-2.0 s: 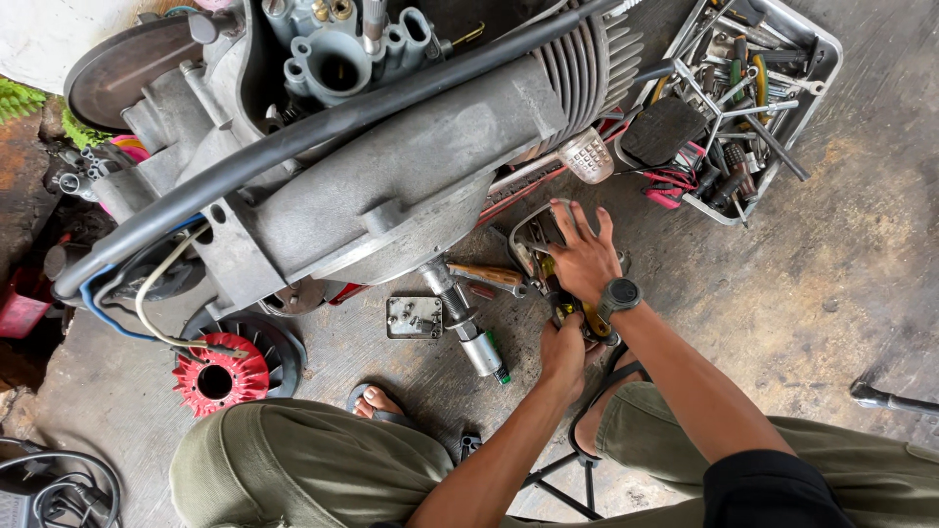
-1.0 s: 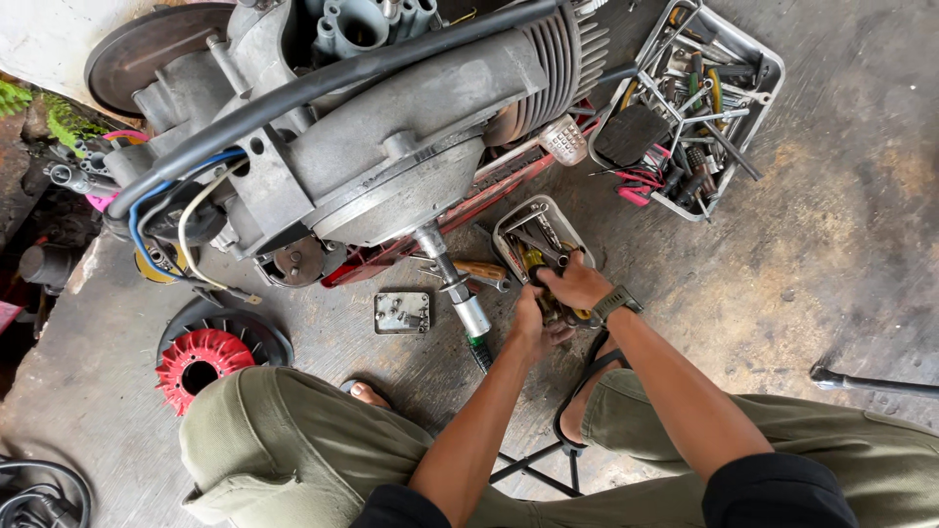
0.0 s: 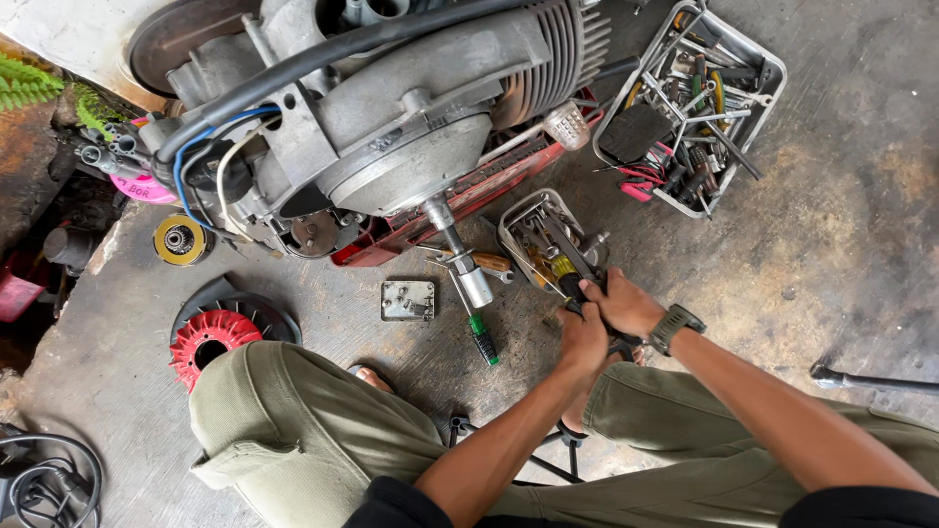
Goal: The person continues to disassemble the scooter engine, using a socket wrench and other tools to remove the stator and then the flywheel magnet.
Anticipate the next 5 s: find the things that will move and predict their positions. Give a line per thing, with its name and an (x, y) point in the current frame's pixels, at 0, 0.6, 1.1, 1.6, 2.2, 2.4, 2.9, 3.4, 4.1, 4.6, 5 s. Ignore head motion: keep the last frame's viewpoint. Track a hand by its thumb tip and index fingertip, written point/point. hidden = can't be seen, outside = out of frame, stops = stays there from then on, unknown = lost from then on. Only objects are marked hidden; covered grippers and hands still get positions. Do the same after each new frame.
bunch of hand tools with yellow and black handles: (575, 276) (660, 251) (643, 209) (615, 217) (601, 225) (621, 236) (635, 204) stops
left hand: (590, 301)/(560, 306) (685, 287)/(651, 287) (662, 248)/(637, 251) (633, 270)/(611, 267) (616, 267)/(596, 273) (626, 290)/(601, 280) (514, 240)/(510, 231) (527, 253)/(516, 253) stops
right hand: (571, 285)/(597, 287) (652, 270)/(665, 265) (647, 233)/(650, 226) (622, 236)/(625, 226) (618, 244)/(623, 222) (623, 227)/(618, 210) (548, 253)/(548, 249) (538, 251)/(551, 256) (566, 232)/(579, 239) (571, 237)/(583, 239) (570, 252)/(581, 258)

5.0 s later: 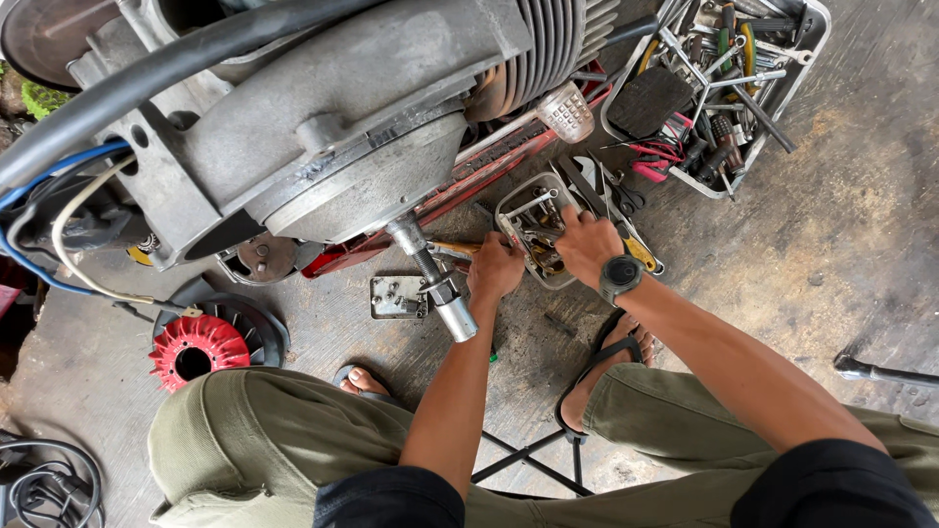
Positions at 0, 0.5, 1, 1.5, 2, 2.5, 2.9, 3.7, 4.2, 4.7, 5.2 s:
left hand: (518, 247)/(509, 242) (522, 246)/(510, 243) (521, 247)/(505, 233) (551, 266)/(545, 245) (567, 271)/(545, 241) (557, 245)/(539, 235) (544, 239)/(526, 235) (536, 237)/(520, 239) (576, 240)/(524, 219) (538, 249)/(510, 222) (553, 252)/(519, 226)
right hand: (569, 243)/(581, 249) (575, 230)/(592, 234) (547, 236)/(563, 238) (575, 252)/(573, 236) (583, 235)/(591, 233) (552, 222)/(542, 210) (578, 213)/(572, 209) (551, 231)/(553, 221) (535, 211)/(560, 231) (616, 159)/(596, 166) (615, 170)/(596, 175)

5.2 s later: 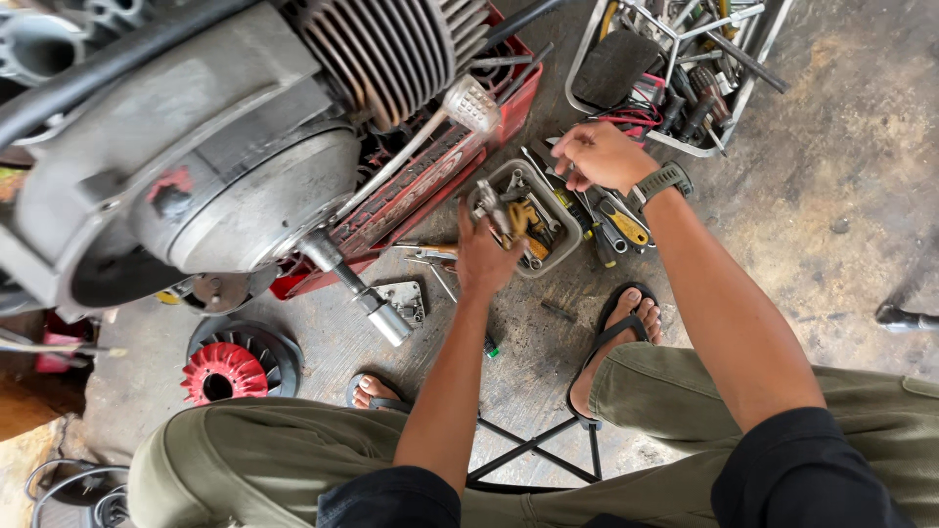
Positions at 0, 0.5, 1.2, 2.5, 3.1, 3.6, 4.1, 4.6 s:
round silver flywheel magnet: (264, 202) (264, 202) (264, 202) (272, 206) (277, 188) (269, 206) stops
flywheel puller bolt with chrome socket: (365, 296) (365, 296) (365, 296) (340, 241) (326, 234) (311, 258) (365, 297) (365, 297)
left hand: (524, 242)/(490, 221) (556, 244)/(534, 258) (492, 335)/(485, 320) (78, 298)/(249, 244) (115, 276)/(260, 225) (109, 302)/(271, 234) (374, 251)/(407, 238) (500, 201)/(518, 200)
right hand: (569, 150)/(554, 157) (549, 179)/(553, 178) (596, 109)/(572, 110) (327, 257)/(347, 252) (307, 248)/(346, 243) (293, 264)/(311, 298) (586, 133)/(578, 133) (557, 149)/(560, 137)

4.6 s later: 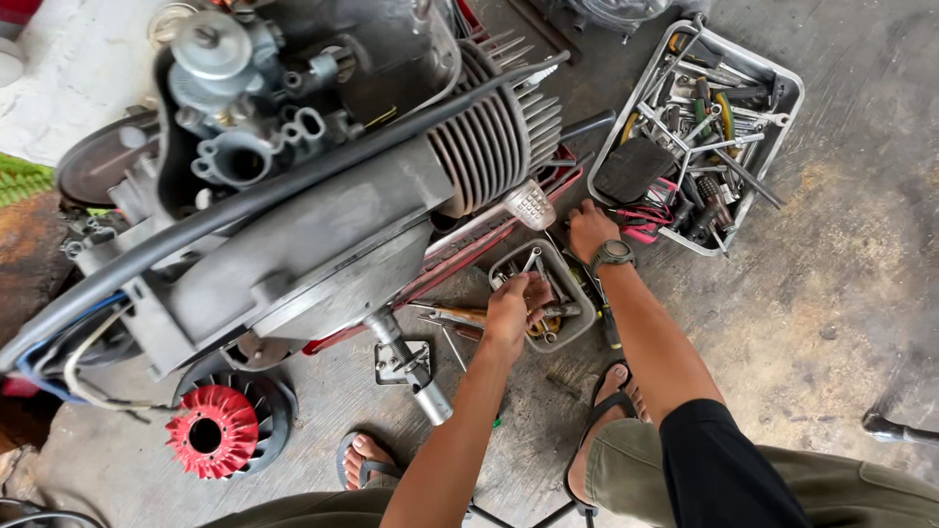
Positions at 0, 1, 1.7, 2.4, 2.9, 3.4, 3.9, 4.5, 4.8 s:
large silver adjustable wrench: (581, 235) (599, 271) (528, 434) (507, 418) (470, 380) (471, 335) (473, 336) (466, 313) (430, 318)
round silver flywheel magnet: (345, 286) (345, 286) (345, 286) (328, 318) (331, 308) (316, 326) (325, 316) (320, 313) (325, 322)
flywheel puller bolt with chrome socket: (414, 373) (414, 373) (414, 373) (414, 373) (406, 384) (408, 379) (399, 389) (411, 364) (431, 347)
left hand: (522, 278)/(537, 278) (563, 309)/(558, 289) (550, 381)/(557, 393) (199, 406)/(297, 327) (211, 369)/(307, 309) (163, 390)/(288, 312) (169, 363)/(287, 292) (168, 356)/(281, 289) (152, 376)/(291, 294)
right hand: (571, 230)/(574, 220) (603, 223)/(610, 212) (506, 431)/(488, 410) (464, 369)/(454, 338) (423, 364)/(420, 334) (427, 342)/(448, 316) (424, 350)/(457, 311) (426, 326)/(459, 289) (432, 318)/(447, 337)

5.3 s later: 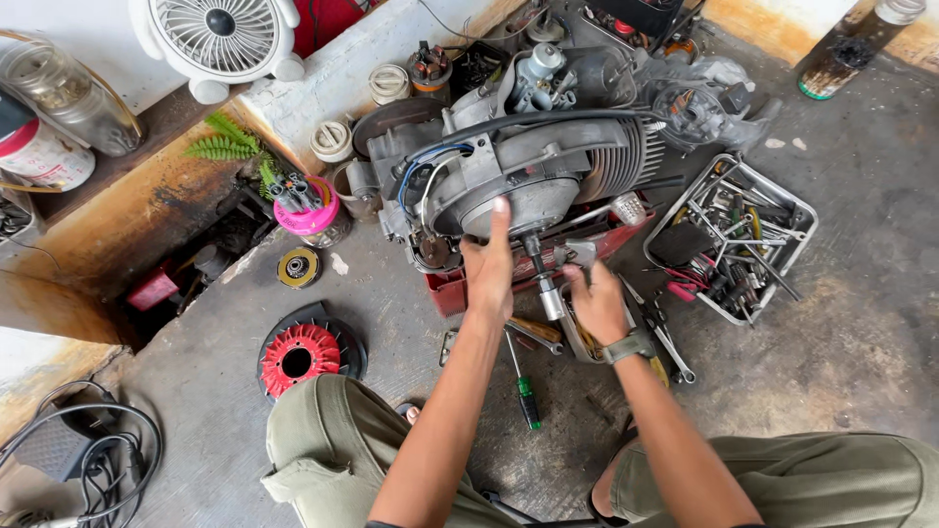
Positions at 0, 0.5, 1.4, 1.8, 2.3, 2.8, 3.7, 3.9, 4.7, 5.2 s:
large silver adjustable wrench: (584, 264) (623, 250) (629, 234) (608, 242) (583, 246) (553, 256) (546, 266) (579, 271) (596, 265) (625, 240)
left hand: (504, 202)/(472, 241) (470, 218)/(501, 231) (494, 177)/(513, 222) (495, 174)/(502, 217) (501, 165)/(498, 210) (502, 169)/(497, 209) (505, 182)/(485, 229) (521, 201)/(466, 242) (491, 195)/(509, 225) (451, 221)/(540, 223)
right hand: (571, 270)/(574, 268) (564, 263)/(595, 249) (567, 258)/(591, 236) (552, 263)/(575, 245) (547, 265)/(563, 252) (543, 257)/(545, 253) (535, 274)/(529, 282) (569, 280)/(561, 285) (564, 272)/(582, 260) (570, 259)/(593, 243)

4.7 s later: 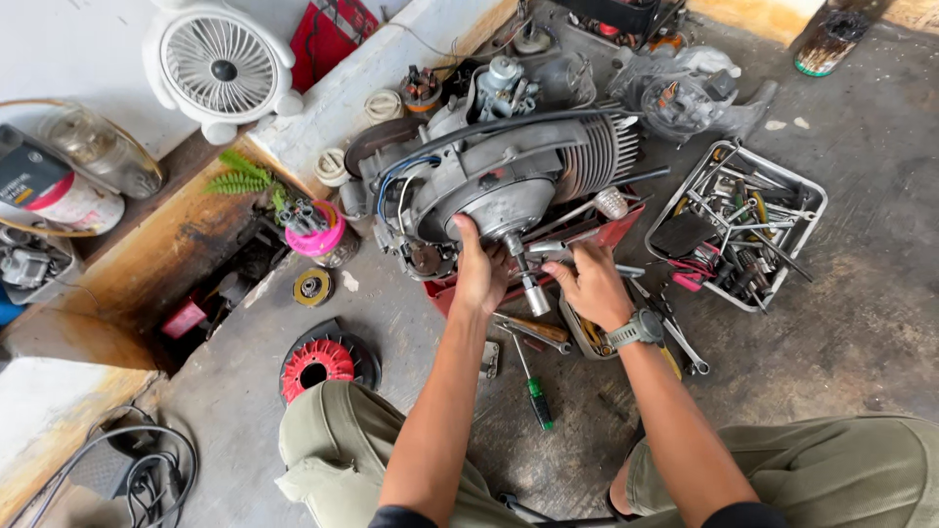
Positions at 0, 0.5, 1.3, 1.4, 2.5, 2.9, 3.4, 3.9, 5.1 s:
large silver adjustable wrench: (580, 258) (599, 231) (598, 219) (595, 218) (539, 262) (587, 255) (600, 240) (602, 219) (592, 219)
left hand: (451, 198)/(485, 226) (423, 227)/(515, 222) (456, 173)/(460, 209) (454, 167)/(460, 201) (460, 184)/(470, 202) (500, 199)/(451, 246) (481, 192)/(466, 240) (423, 215)/(500, 217) (458, 175)/(474, 213)
right hand: (548, 268)/(567, 255) (547, 254)/(570, 236) (527, 254)/(557, 235) (528, 256)/(559, 237) (521, 275)/(526, 260) (557, 257)/(577, 247) (554, 255)/(582, 241) (540, 255)/(563, 234) (527, 255)/(563, 238)

